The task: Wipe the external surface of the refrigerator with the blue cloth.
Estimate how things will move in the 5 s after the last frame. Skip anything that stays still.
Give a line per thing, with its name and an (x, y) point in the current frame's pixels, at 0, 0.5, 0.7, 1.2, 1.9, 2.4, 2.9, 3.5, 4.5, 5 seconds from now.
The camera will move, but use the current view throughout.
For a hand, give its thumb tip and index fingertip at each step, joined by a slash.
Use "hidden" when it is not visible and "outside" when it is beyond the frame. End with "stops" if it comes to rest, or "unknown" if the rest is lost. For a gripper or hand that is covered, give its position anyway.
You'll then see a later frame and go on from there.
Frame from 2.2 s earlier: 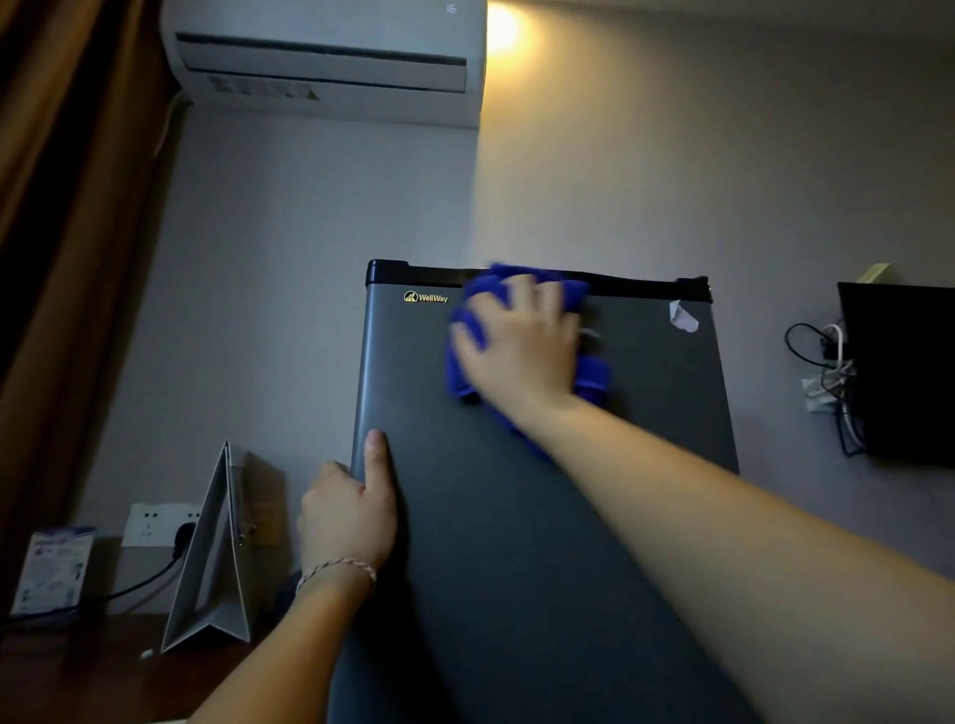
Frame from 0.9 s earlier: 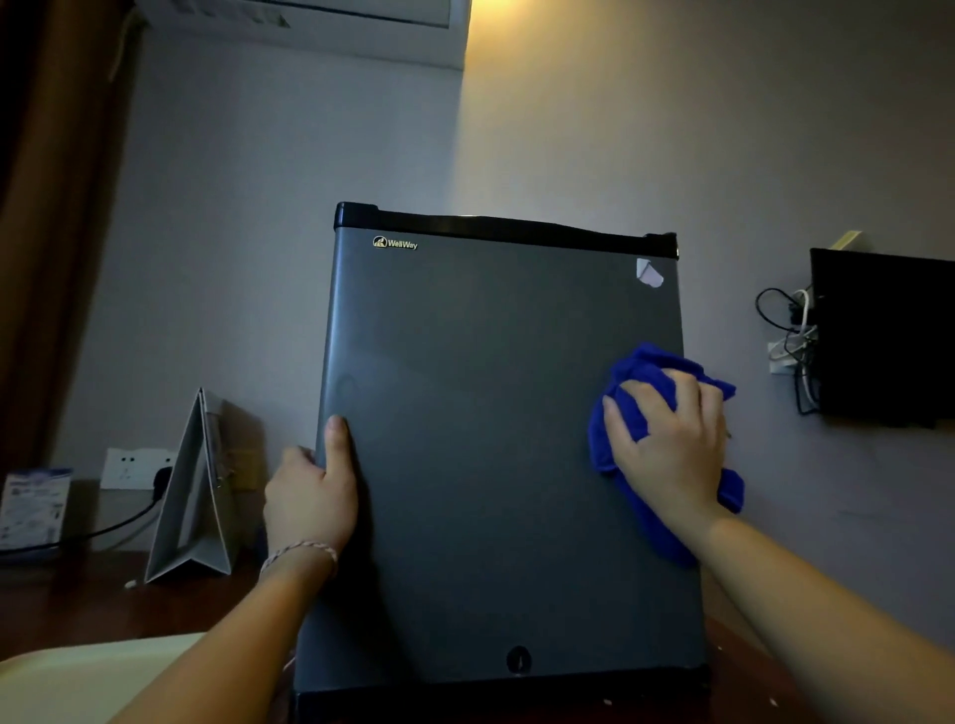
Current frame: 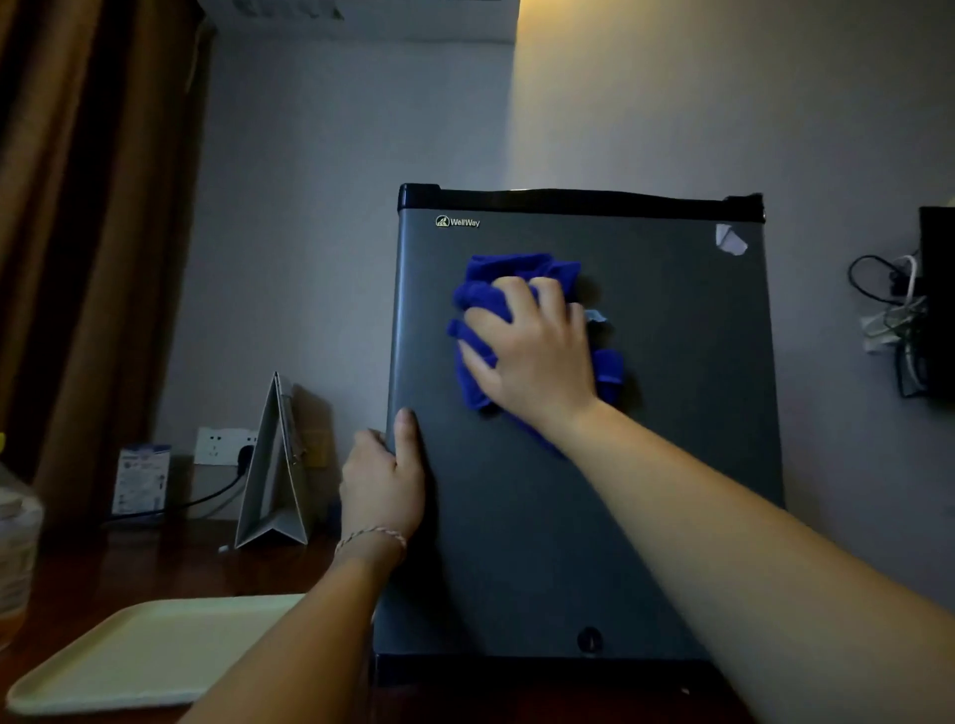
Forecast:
blue cloth: (530, 340) (628, 369) (485, 366) (655, 417) (480, 441) (673, 482) (508, 484) (687, 479) (696, 322) (730, 558)
left hand: (401, 407)/(396, 446) (399, 415)/(394, 451) (391, 439)/(391, 473) (387, 490)/(391, 526) (383, 495)/(388, 530) (379, 511)/(389, 548) (376, 514)/(383, 544) (366, 523)/(381, 544) (365, 526)/(382, 549) (360, 528)/(370, 552)
right hand: (471, 345)/(484, 326) (579, 330)/(599, 328) (427, 374)/(441, 359) (593, 397)/(609, 380) (429, 468)/(432, 440) (613, 454)/(630, 442) (458, 515)/(461, 488) (626, 445)/(643, 433) (638, 293)/(660, 278) (660, 553)/(672, 533)

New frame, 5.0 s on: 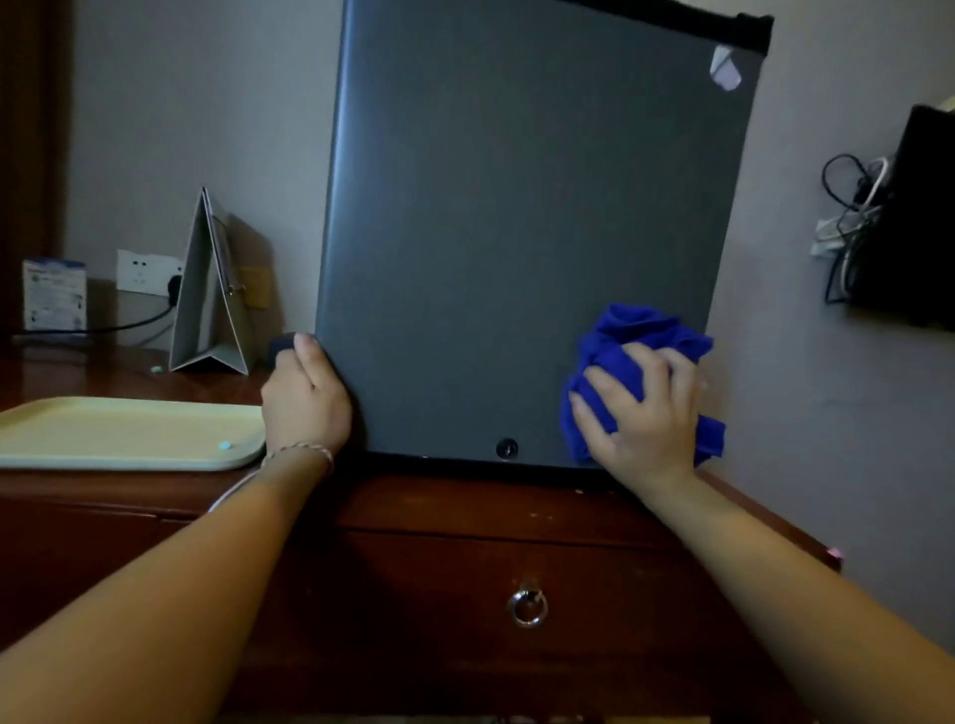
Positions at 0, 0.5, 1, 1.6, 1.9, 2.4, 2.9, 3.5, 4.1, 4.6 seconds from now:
blue cloth: (642, 388) (488, 390) (356, 385) (364, 388) (427, 387) (507, 393) (457, 396) (531, 394) (527, 410) (592, 422)
left hand: (295, 334)/(307, 364) (325, 247)/(323, 287) (361, 143)/(341, 187) (361, 142)/(341, 189) (360, 142)/(341, 188) (357, 140)/(338, 187) (358, 139)/(335, 184) (358, 135)/(331, 185) (358, 135)/(330, 190) (357, 138)/(332, 195)
right hand: (582, 383)/(597, 367) (426, 385)/(440, 371) (271, 400)/(304, 362) (316, 431)/(325, 382) (385, 420)/(393, 375) (447, 402)/(469, 363) (413, 445)/(418, 385) (478, 418)/(492, 370) (487, 449)/(491, 396) (540, 442)/(550, 396)

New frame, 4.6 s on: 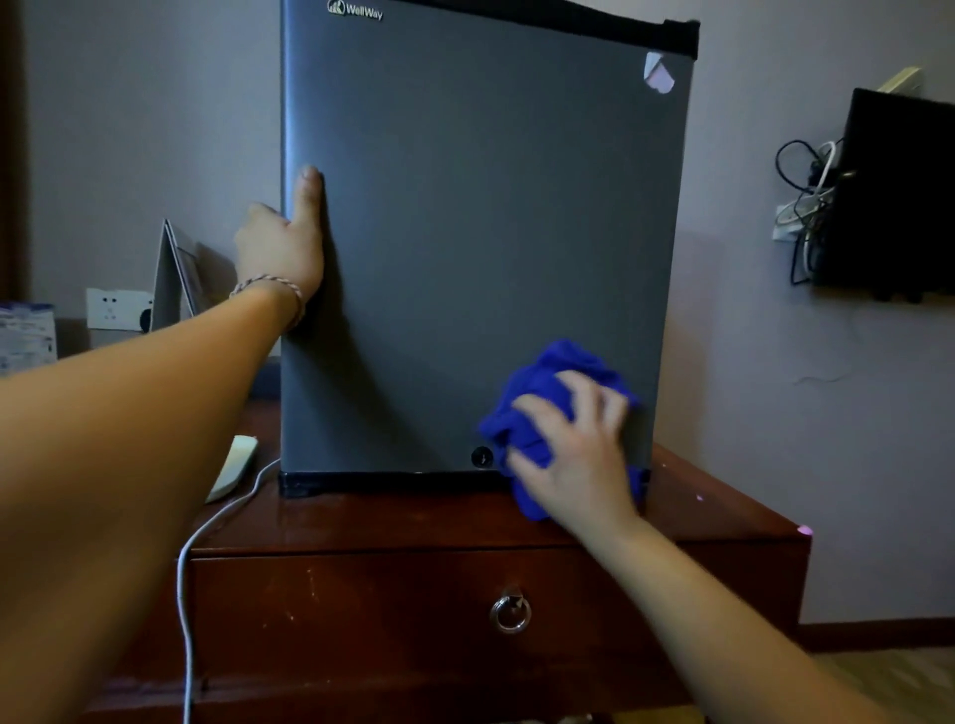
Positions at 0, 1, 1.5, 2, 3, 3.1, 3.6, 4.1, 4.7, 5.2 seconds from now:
blue cloth: (563, 424) (629, 425) (469, 389) (463, 17) (363, 72) (372, 72) (376, 80) (324, 118) (332, 134) (339, 173)
left hand: (307, 166)/(290, 222) (305, 165)/(290, 226) (309, 163)/(294, 216) outside (340, 37)/(318, 55) (358, 30)/(330, 34) (397, 51)/(395, 85) (353, 78)/(362, 99) (353, 116)/(356, 102) (349, 144)/(354, 143)
right hand: (513, 448)/(520, 402) (577, 436)/(593, 394) (424, 427)/(424, 377) (436, 40)/(428, 1) (328, 25)/(352, 50) (369, 31)/(386, 66) (421, 100)/(433, 122) (390, 101)/(431, 134) (355, 101)/(385, 134) (352, 114)/(380, 135)

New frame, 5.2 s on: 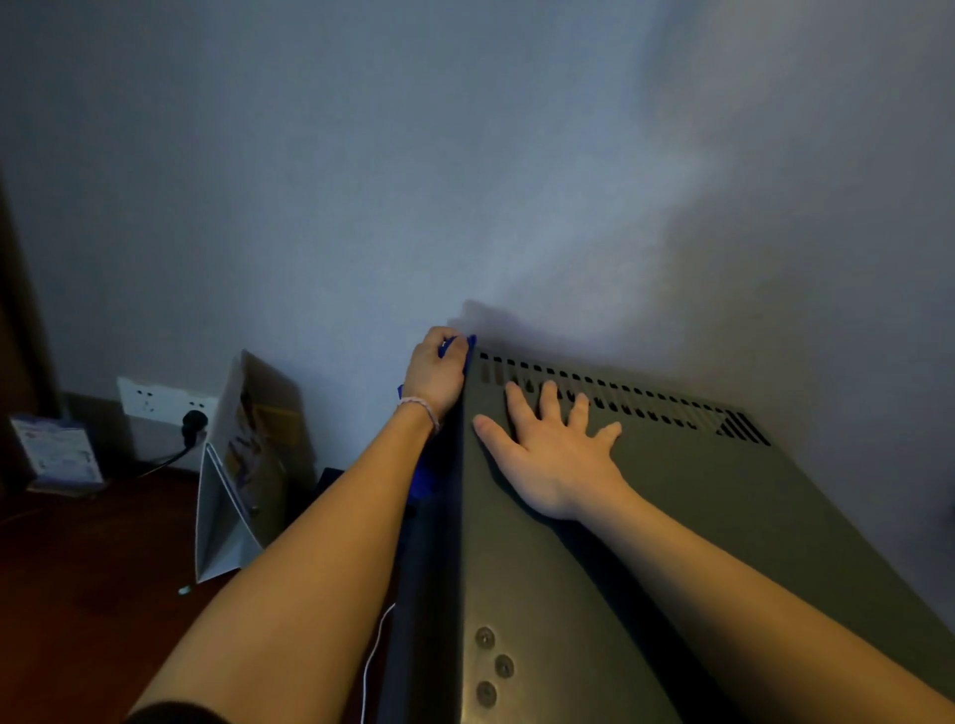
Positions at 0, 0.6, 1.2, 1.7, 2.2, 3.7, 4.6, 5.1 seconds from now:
blue cloth: (439, 403) (429, 489) (440, 376) (424, 439) (388, 666) (403, 557) (402, 521) (412, 468)
left hand: (461, 338)/(467, 345) (462, 450)/(466, 454) (468, 330)/(474, 335) (462, 399)/(464, 405) (438, 601)/(450, 591) (437, 502)/(440, 520) (438, 464)/(445, 476) (434, 427)/(439, 445)
right hand: (480, 416)/(511, 380) (494, 418)/(511, 383) (495, 416)/(507, 377) (489, 415)/(505, 378) (463, 432)/(497, 395) (460, 420)/(474, 376) (455, 399)/(473, 359) (471, 395)/(474, 351)

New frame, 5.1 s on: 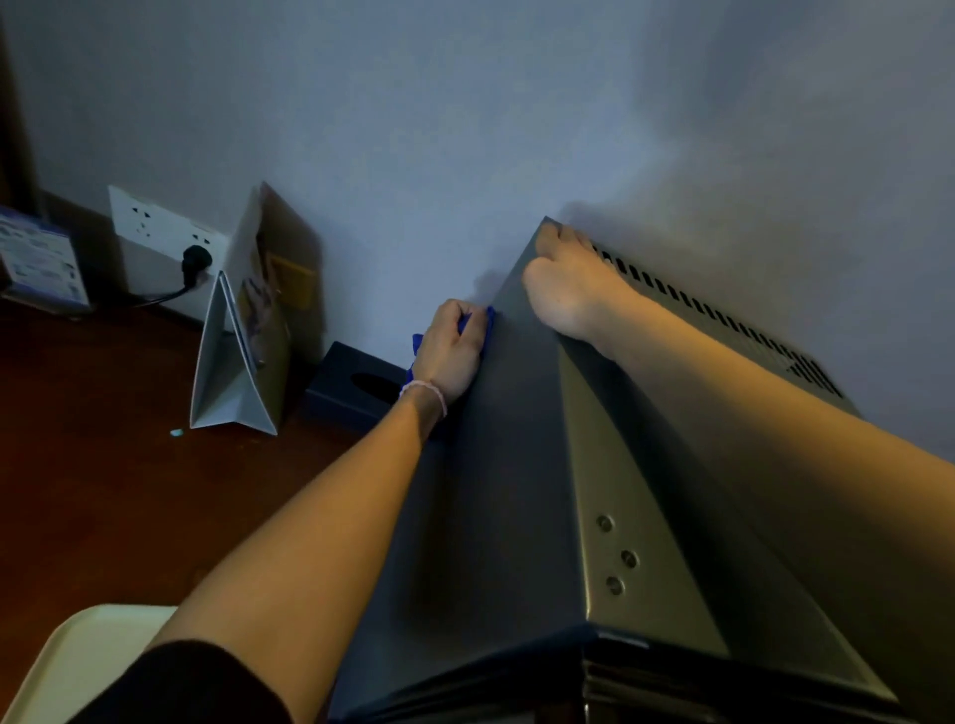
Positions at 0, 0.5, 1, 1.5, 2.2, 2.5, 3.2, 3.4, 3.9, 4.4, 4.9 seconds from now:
blue cloth: (451, 349) (383, 553) (430, 428) (398, 496) (425, 406) (413, 419) (426, 449) (425, 425) (371, 612) (423, 509) (433, 370)
left hand: (485, 308)/(484, 330) (450, 490)/(450, 505) (489, 362)/(484, 385) (449, 440)/(444, 454) (478, 354)/(477, 373) (456, 371)/(454, 390) (493, 386)/(486, 404) (480, 373)/(474, 392) (434, 547)/(432, 559) (491, 445)/(492, 461) (473, 328)/(473, 343)
right hand: (550, 271)/(556, 224) (542, 292)/(549, 239) (523, 372)/(520, 331) (521, 363)/(531, 251) (485, 387)/(536, 282) (509, 373)/(554, 274) (510, 417)/(565, 286) (509, 410)/(560, 287) (510, 411)/(557, 294) (518, 406)/(559, 307) (532, 384)/(564, 284)

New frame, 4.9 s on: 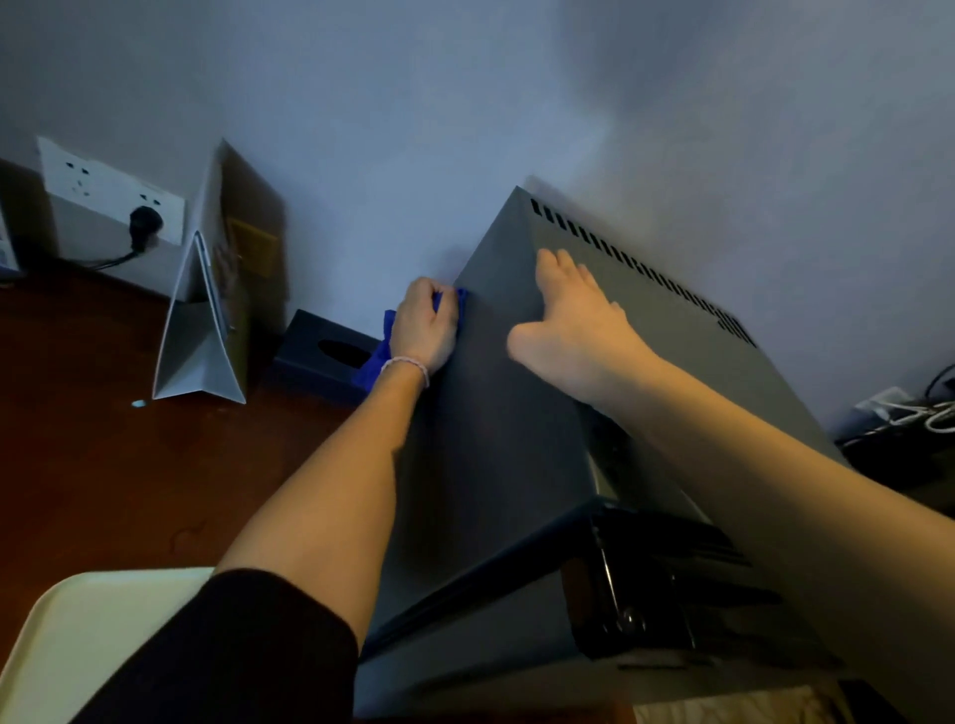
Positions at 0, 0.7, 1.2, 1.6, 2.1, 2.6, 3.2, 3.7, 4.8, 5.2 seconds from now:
blue cloth: (412, 331) (399, 535) (409, 359) (354, 435) (395, 506) (402, 367) (397, 515) (406, 363) (359, 578) (408, 413)
left hand: (449, 290)/(449, 305) (450, 508)/(449, 520) (451, 315)/(450, 329) (394, 404)/(390, 417) (452, 474)/(448, 485) (437, 329)/(433, 343) (443, 493)/(437, 505) (446, 325)/(444, 335) (413, 547)/(407, 551) (456, 361)/(454, 374)
right hand: (519, 332)/(542, 246) (521, 336)/(541, 247) (512, 332)/(538, 250) (516, 334)/(530, 252) (514, 338)/(526, 270) (513, 333)/(541, 250) (520, 331)/(541, 245) (513, 331)/(542, 239) (522, 332)/(542, 244) (520, 331)/(536, 252)

